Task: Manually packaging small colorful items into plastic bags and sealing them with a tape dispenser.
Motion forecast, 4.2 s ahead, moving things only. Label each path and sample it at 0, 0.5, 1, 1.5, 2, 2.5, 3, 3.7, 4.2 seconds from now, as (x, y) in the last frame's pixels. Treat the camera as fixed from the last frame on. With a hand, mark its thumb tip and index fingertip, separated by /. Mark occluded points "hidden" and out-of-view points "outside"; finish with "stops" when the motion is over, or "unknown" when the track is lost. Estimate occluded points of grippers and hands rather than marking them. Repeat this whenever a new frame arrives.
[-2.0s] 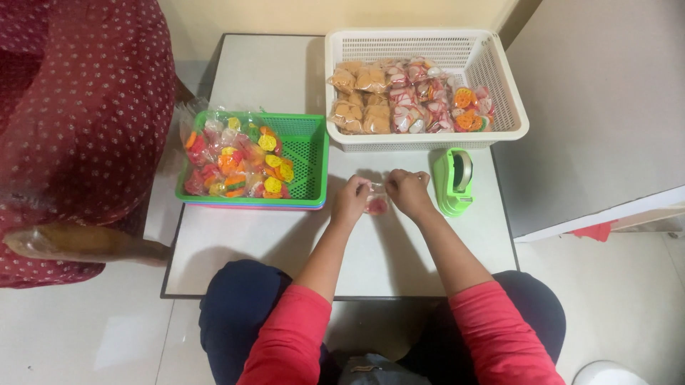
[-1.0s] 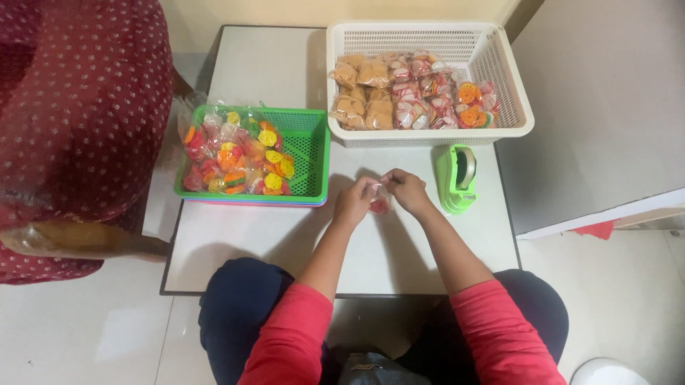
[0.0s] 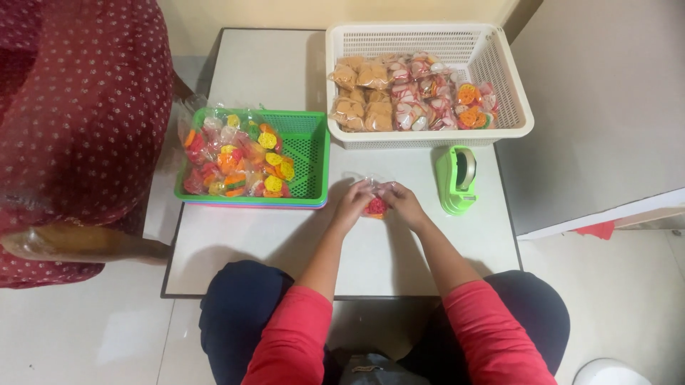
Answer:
clear bag of orange, red and white pieces: (374, 203) (376, 212) (372, 212) (372, 217) (375, 218) (380, 218) (378, 217) (373, 219) (371, 219)
left hand: (374, 196)/(370, 181) (368, 193)/(368, 196) (359, 186)/(359, 186) (375, 200)/(370, 197) (370, 203)/(364, 194) (375, 204)/(375, 203) (378, 205)/(372, 200) (371, 193)/(368, 192) (370, 192)/(368, 190)

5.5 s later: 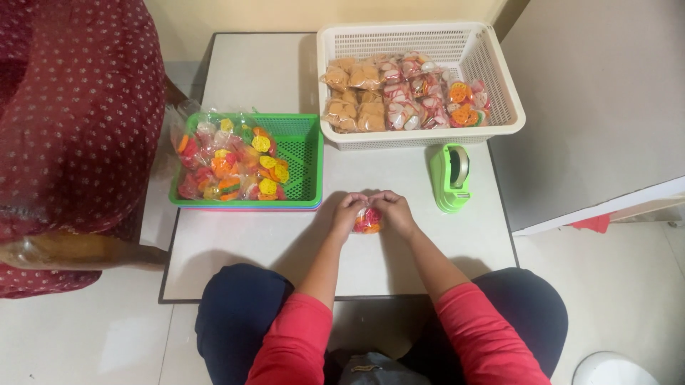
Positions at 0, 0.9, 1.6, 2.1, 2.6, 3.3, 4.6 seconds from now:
clear bag of orange, red and white pieces: (368, 218) (365, 213) (367, 211) (369, 206) stops
left hand: (364, 202)/(366, 198) (366, 202)/(363, 196) (362, 204)/(364, 201) (371, 194)/(362, 196) (371, 189)/(355, 193) (366, 189)/(351, 189) (366, 194)/(360, 198)
right hand: (373, 204)/(369, 198) (373, 203)/(365, 200) (367, 201)/(369, 200) (370, 200)/(372, 192) (371, 195)/(374, 190) (370, 195)/(375, 186) (463, 197)/(471, 201)

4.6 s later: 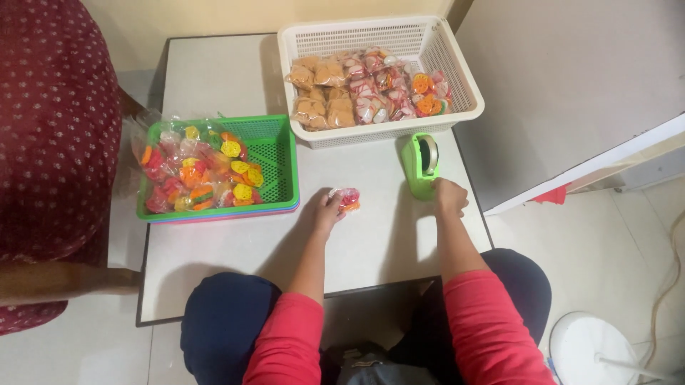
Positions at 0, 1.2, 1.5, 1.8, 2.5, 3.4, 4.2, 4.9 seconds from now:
clear bag of orange, red and white pieces: (346, 200) (342, 200) (340, 197) (340, 196) (342, 198) (351, 190) (349, 187) (350, 185)
left hand: (341, 190)/(336, 195) (337, 190)/(332, 195) (340, 191)/(328, 195) (342, 189)/(328, 192) (344, 191)/(327, 193) (354, 186)/(332, 179) (349, 198)/(342, 200) (343, 197)/(343, 200)
right hand: (434, 183)/(441, 187) (342, 193)/(357, 171) (346, 194)/(364, 176) (349, 192)/(363, 181) (349, 188)/(357, 188) (350, 192)/(351, 181) (361, 182)/(359, 184) (357, 185)/(357, 183)

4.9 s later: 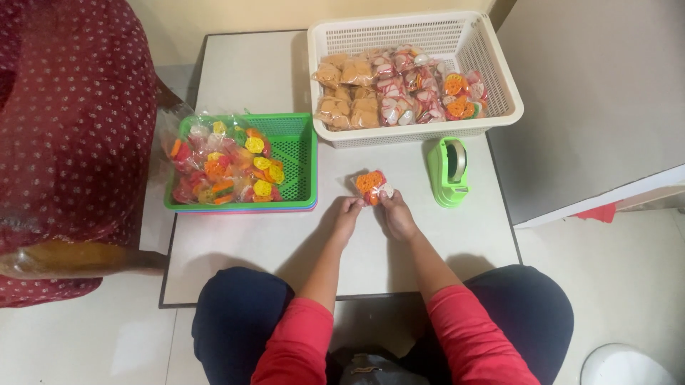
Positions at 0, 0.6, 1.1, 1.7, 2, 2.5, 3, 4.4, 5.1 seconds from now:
clear bag of orange, red and white pieces: (371, 187) (366, 191) (366, 191) (369, 195) (367, 192) (369, 192) (367, 190) (486, 92) (486, 107)
left hand: (364, 199)/(364, 201) (372, 198)/(363, 194) (371, 197)/(361, 193) (375, 198)/(363, 194) (373, 196)/(362, 194) (368, 196)/(358, 199) (366, 195)/(358, 195) (477, 102)/(477, 87) (477, 134)/(470, 115)
right hand: (378, 189)/(378, 187) (375, 192)/(372, 188) (377, 189)/(374, 193) (378, 184)/(369, 181) (374, 190)/(370, 183) (372, 192)/(372, 184) (374, 194)/(375, 185) (487, 106)/(494, 86) (480, 113)/(495, 98)

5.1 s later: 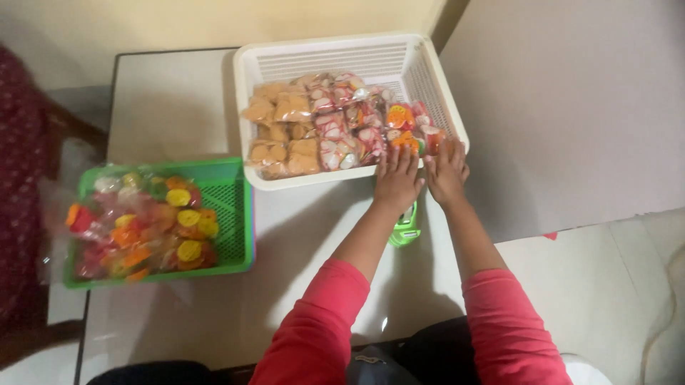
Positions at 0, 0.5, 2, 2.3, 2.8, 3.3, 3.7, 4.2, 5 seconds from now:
clear bag of yellow, red and white pieces: (192, 253) (192, 253) (185, 255) (189, 253) (228, 231) (298, 226) (306, 238) (305, 244) (305, 248)
left hand: (425, 178)/(416, 155) (341, 216)/(344, 198) (153, 243)/(151, 239) (159, 245)/(162, 243) (187, 210)/(193, 202) (283, 210)/(282, 201) (296, 242)/(293, 220) (295, 240)/(294, 232) (302, 245)/(295, 234)
right hand: (427, 155)/(442, 137) (378, 187)/(378, 177) (179, 256)/(190, 250) (195, 250)/(201, 246) (237, 223)/(240, 221) (309, 218)/(310, 216) (314, 227)/(315, 228) (311, 234)/(311, 233) (309, 238)/(310, 236)

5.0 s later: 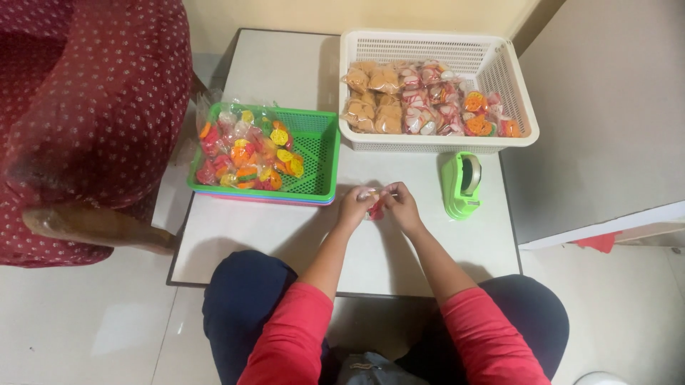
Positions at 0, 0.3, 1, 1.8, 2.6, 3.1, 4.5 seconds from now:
clear bag of yellow, red and white pieces: (375, 205) (374, 206) (374, 214) (375, 222) (378, 223) (377, 225) (382, 228)
left hand: (378, 197)/(371, 189) (372, 188)/(372, 189) (369, 190)/(368, 190) (382, 197)/(369, 199) (382, 204)/(369, 205) (387, 203)/(379, 202) (387, 208)/(378, 199)
right hand: (384, 192)/(385, 192) (386, 191)/(384, 193) (380, 193)/(383, 187) (380, 196)/(380, 195) (400, 186)/(385, 189) (382, 202)/(382, 198) (385, 198)/(384, 197)

